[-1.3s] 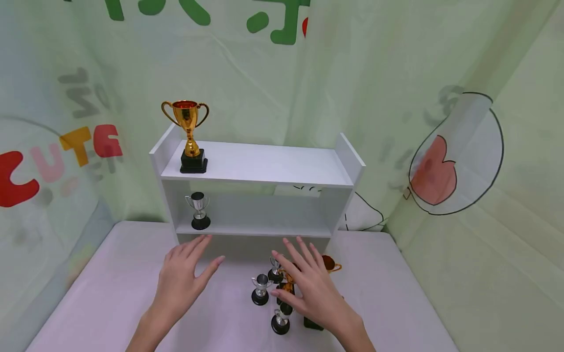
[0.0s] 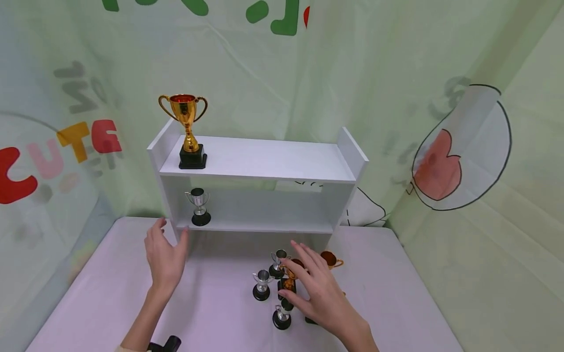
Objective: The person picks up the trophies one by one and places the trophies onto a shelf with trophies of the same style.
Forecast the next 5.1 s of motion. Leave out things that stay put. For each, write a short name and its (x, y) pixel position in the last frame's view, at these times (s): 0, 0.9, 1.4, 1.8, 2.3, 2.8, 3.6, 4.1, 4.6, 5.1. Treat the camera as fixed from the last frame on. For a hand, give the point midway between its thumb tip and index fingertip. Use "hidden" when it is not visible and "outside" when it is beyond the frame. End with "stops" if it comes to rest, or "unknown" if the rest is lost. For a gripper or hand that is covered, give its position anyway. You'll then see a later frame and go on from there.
left hand: (189, 224) (189, 211) stops
right hand: (292, 276) (308, 279) (319, 283) (325, 287) (329, 286) (333, 286) stops

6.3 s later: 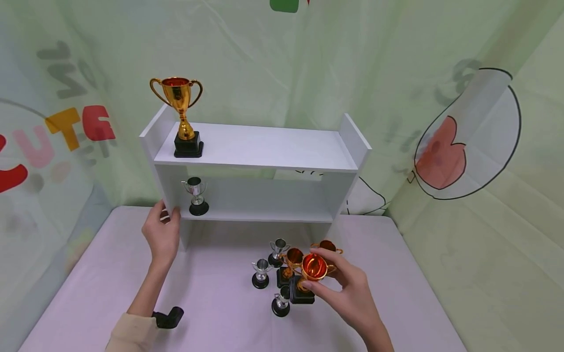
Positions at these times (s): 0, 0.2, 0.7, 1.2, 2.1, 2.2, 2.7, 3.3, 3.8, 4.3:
gold trophy with black square base: (308, 277) (305, 272) (299, 263) (294, 249) (285, 228) (283, 226) (280, 210) (268, 180) (257, 158) (246, 136)
right hand: (320, 265) (315, 260) (310, 251) (305, 238) (295, 214) (294, 211) (292, 193) (279, 161) (267, 135) (253, 110)

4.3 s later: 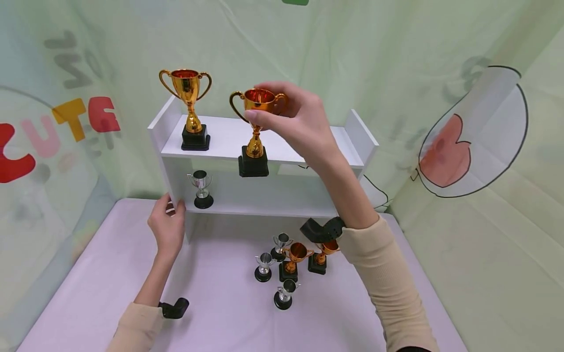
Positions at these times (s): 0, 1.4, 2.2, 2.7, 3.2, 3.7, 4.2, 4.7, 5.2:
gold trophy with black square base: (256, 130) (246, 114) stops
right hand: (264, 104) (254, 87) (269, 100) (285, 108) (300, 136) (310, 167) (316, 197) (326, 217) (329, 230)

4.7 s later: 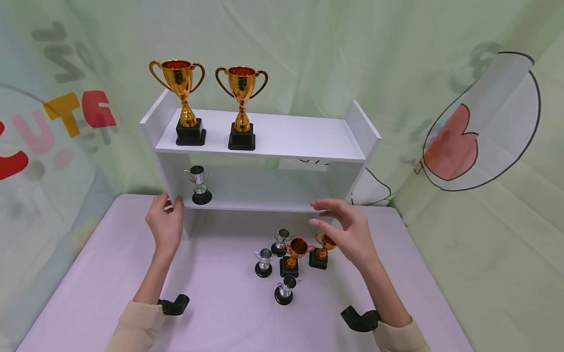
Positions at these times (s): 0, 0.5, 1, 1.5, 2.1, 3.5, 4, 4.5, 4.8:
gold trophy with black square base: (324, 248) (324, 248) (324, 248) (324, 248) (326, 247) (332, 244) (335, 241) stops
right hand: (327, 213) (330, 227) (336, 231) (342, 234) (341, 239) (347, 237) (351, 234) (352, 230) (352, 227)

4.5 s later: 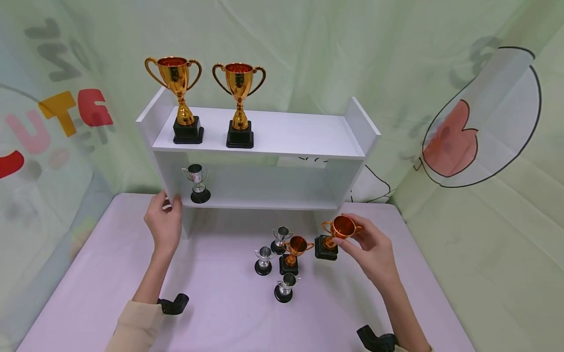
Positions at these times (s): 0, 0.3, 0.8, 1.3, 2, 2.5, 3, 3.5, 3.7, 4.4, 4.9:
gold trophy with black square base: (335, 237) (334, 235) (331, 232) (321, 224) (312, 202) (304, 179) (297, 146) (295, 119) (295, 114) (294, 107) (294, 107)
right hand: (352, 228) (352, 225) (348, 221) (338, 214) (328, 191) (319, 163) (312, 127) (308, 96) (307, 92) (307, 84) (308, 93)

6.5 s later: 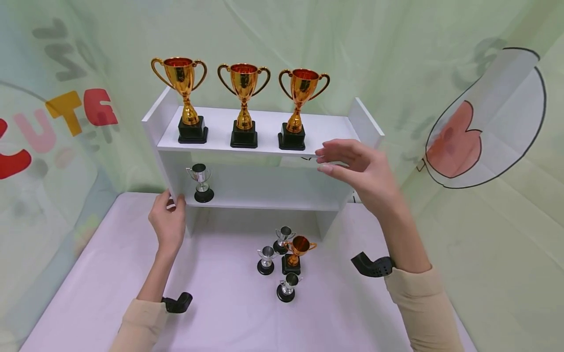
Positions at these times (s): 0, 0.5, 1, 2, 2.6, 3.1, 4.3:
gold trophy with black square base: (296, 254) (296, 254) (296, 254) (296, 254) (296, 253) (296, 253) (307, 249)
right hand: (337, 158) (330, 193) (329, 218) (314, 242) (311, 245) (310, 246) (321, 242)

